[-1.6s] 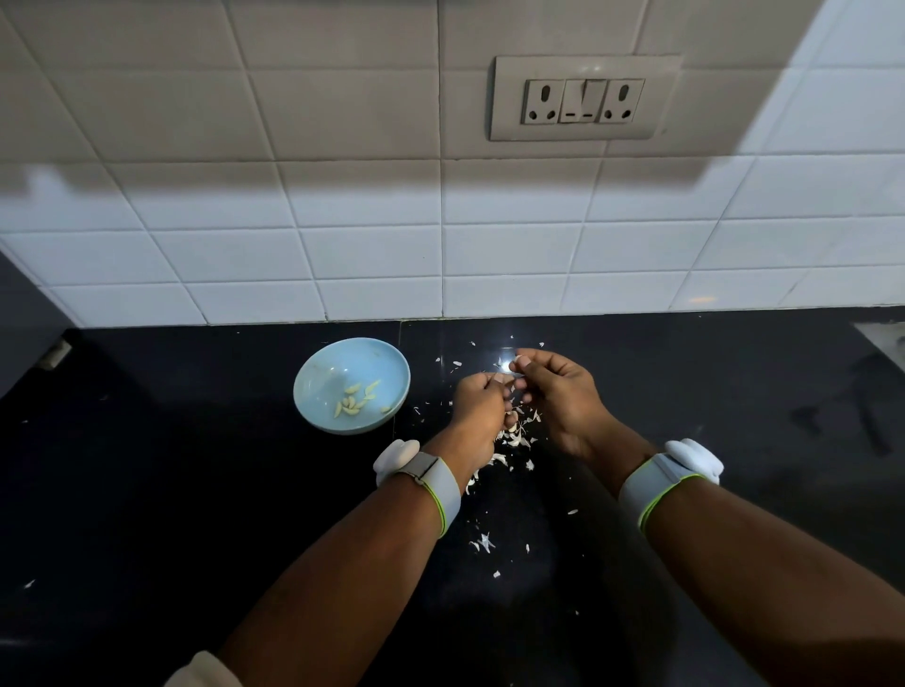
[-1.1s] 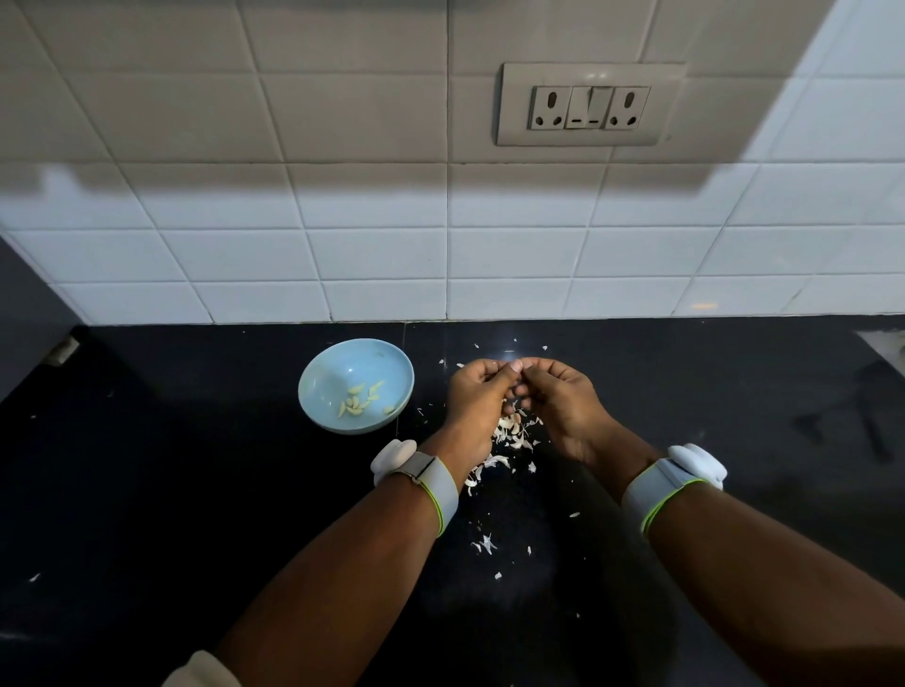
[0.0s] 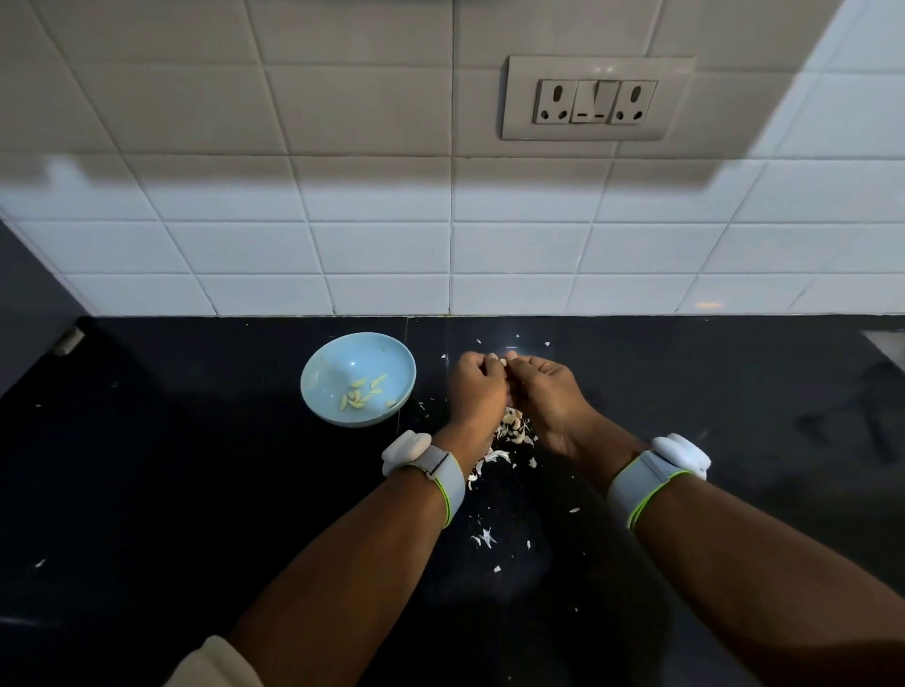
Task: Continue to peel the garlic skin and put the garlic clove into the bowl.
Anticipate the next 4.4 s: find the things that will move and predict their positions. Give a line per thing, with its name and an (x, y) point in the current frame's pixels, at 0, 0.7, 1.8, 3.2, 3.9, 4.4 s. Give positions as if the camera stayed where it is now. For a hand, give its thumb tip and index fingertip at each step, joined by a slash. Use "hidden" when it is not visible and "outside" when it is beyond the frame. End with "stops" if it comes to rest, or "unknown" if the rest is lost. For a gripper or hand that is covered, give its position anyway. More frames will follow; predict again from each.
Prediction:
left hand: (492, 354)/(500, 370) (494, 357)/(490, 393) (497, 361)/(508, 372) (486, 372)/(492, 369) (509, 371)/(516, 388) (510, 375)/(511, 377)
right hand: (505, 359)/(494, 368) (521, 359)/(521, 378) (529, 367)/(526, 353) (505, 371)/(506, 367) (514, 370)/(515, 378) (518, 365)/(510, 381)

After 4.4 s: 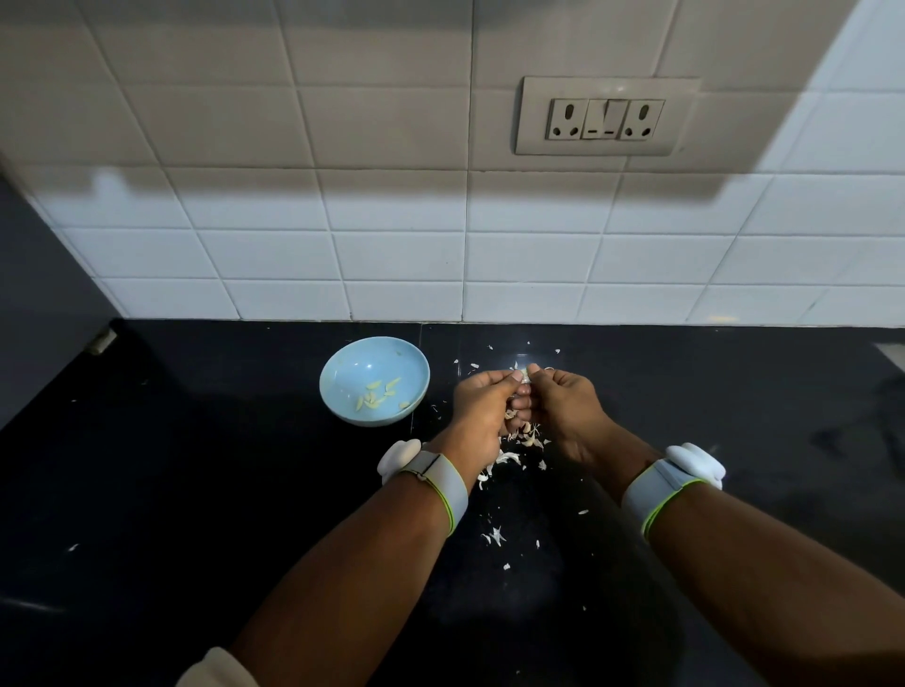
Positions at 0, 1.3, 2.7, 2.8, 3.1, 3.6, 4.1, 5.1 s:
garlic clove: (522, 375) (499, 391) (466, 395) (468, 395) (506, 389) (504, 391) (507, 393) (515, 383)
left hand: (521, 377)/(522, 380) (501, 392)/(495, 399) (463, 393)/(475, 414) (469, 393)/(478, 411) (501, 392)/(510, 401) (496, 389)/(511, 403) (502, 389)/(504, 409) (510, 387)/(515, 381)
right hand: (529, 368)/(521, 384) (512, 374)/(509, 373) (512, 419)/(515, 419) (512, 413)/(514, 411) (512, 383)/(513, 390) (538, 387)/(521, 366) (511, 389)/(508, 399) (521, 381)/(519, 387)

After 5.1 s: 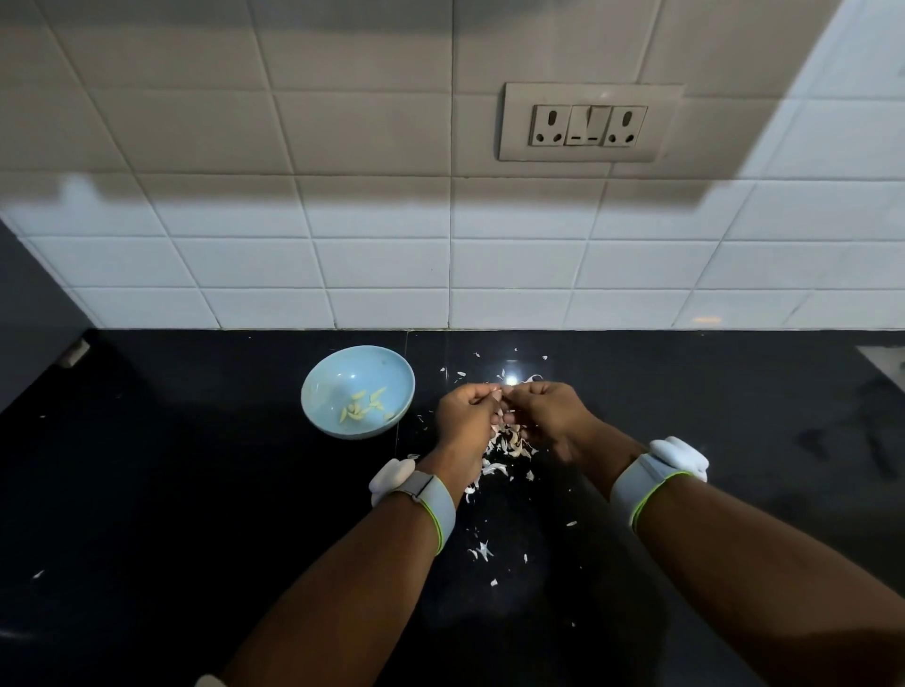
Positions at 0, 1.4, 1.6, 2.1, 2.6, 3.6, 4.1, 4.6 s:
garlic clove: (501, 392) (507, 415) (504, 413) (506, 411) (516, 415) (506, 392) (502, 382) (504, 382)
left hand: (496, 397)/(501, 391) (511, 412)/(517, 415) (510, 410)/(519, 416) (511, 410)/(520, 418) (510, 414)/(517, 416) (503, 395)/(508, 396) (496, 385)/(504, 389) (501, 386)/(505, 388)
right hand: (507, 391)/(505, 397) (550, 433)/(548, 436) (555, 433)/(552, 434) (549, 436)/(550, 442) (522, 430)/(524, 421) (512, 395)/(505, 395) (506, 387)/(499, 385) (513, 387)/(507, 381)

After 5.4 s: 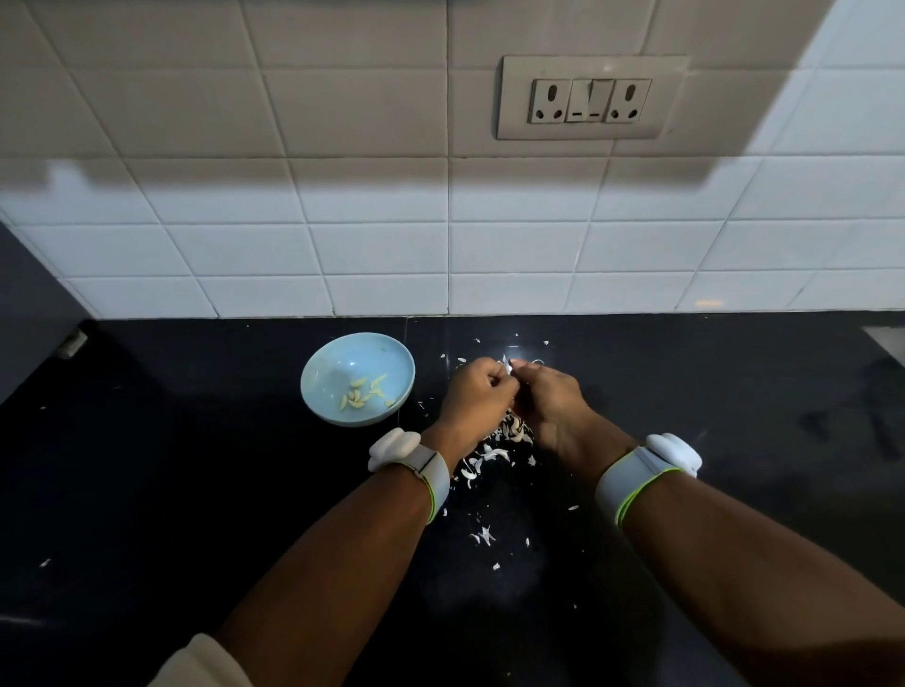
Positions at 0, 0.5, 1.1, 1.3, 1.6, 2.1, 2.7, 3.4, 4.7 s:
left hand: (513, 379)/(513, 388) (489, 383)/(497, 394) (505, 367)/(507, 379) (505, 368)/(510, 374) (499, 368)/(504, 371) (487, 368)/(500, 379) (506, 363)/(503, 368) (507, 364)/(504, 364) (483, 369)/(481, 365)

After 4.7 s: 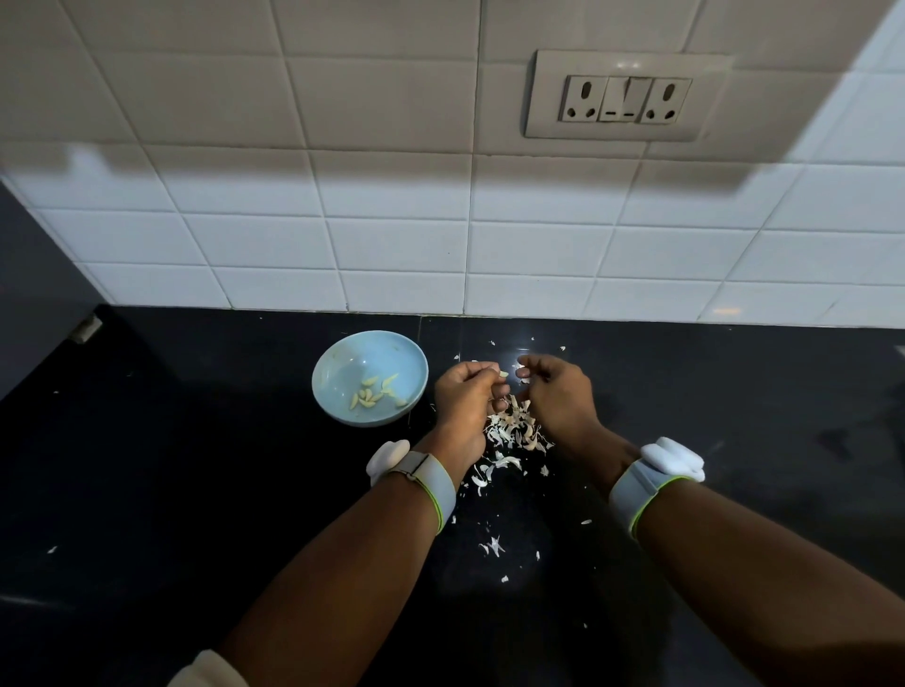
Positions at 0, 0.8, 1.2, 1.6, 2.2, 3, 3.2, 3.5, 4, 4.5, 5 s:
garlic clove: (503, 374) (491, 379) (491, 373) (475, 379) (482, 371) (396, 358) hidden hidden hidden hidden hidden
left hand: (498, 374)/(497, 370) (483, 377)/(492, 377) (488, 371)/(494, 381) (469, 382)/(485, 389) (449, 379)/(463, 403) (451, 396)/(448, 421) (449, 396)/(445, 426) (447, 391)/(454, 419) (504, 404)/(489, 417) (453, 399)/(460, 423) (442, 402)/(447, 426)
right hand: (527, 374)/(516, 370) (501, 379)/(499, 375) (500, 371)/(497, 386) (485, 385)/(478, 385) (483, 361)/(483, 371) (400, 366)/(398, 361) (410, 365)/(401, 369) (461, 344)/(483, 368) (530, 395)/(535, 396) (525, 400)/(525, 398) (471, 390)/(460, 398)

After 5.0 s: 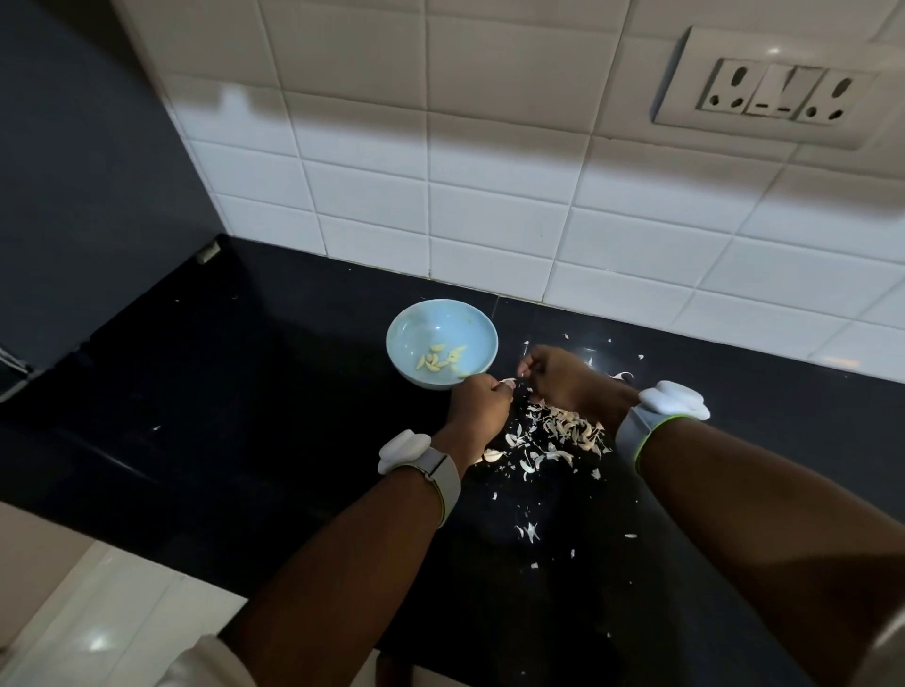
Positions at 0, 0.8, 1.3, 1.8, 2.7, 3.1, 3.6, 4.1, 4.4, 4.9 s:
garlic clove: (508, 382) (501, 393) (498, 392) (498, 392) (497, 390) (500, 390) (514, 378) (527, 366) (531, 356) (543, 346)
left hand: (505, 382)/(506, 406) (496, 398)/(495, 413) (494, 398)/(492, 412) (492, 399)/(491, 415) (492, 401)/(489, 416) (490, 400)/(489, 411) (510, 387)/(516, 392) (521, 367)/(530, 376) (528, 357)/(533, 363) (537, 347)/(543, 349)
right hand: (537, 376)/(524, 381) (520, 394)/(511, 398) (514, 399)/(506, 398) (510, 398)/(506, 397) (509, 397)/(506, 388) (515, 398)/(507, 394) (520, 382)/(515, 390) (531, 369)/(526, 366) (537, 356)/(531, 359) (553, 345)/(540, 348)

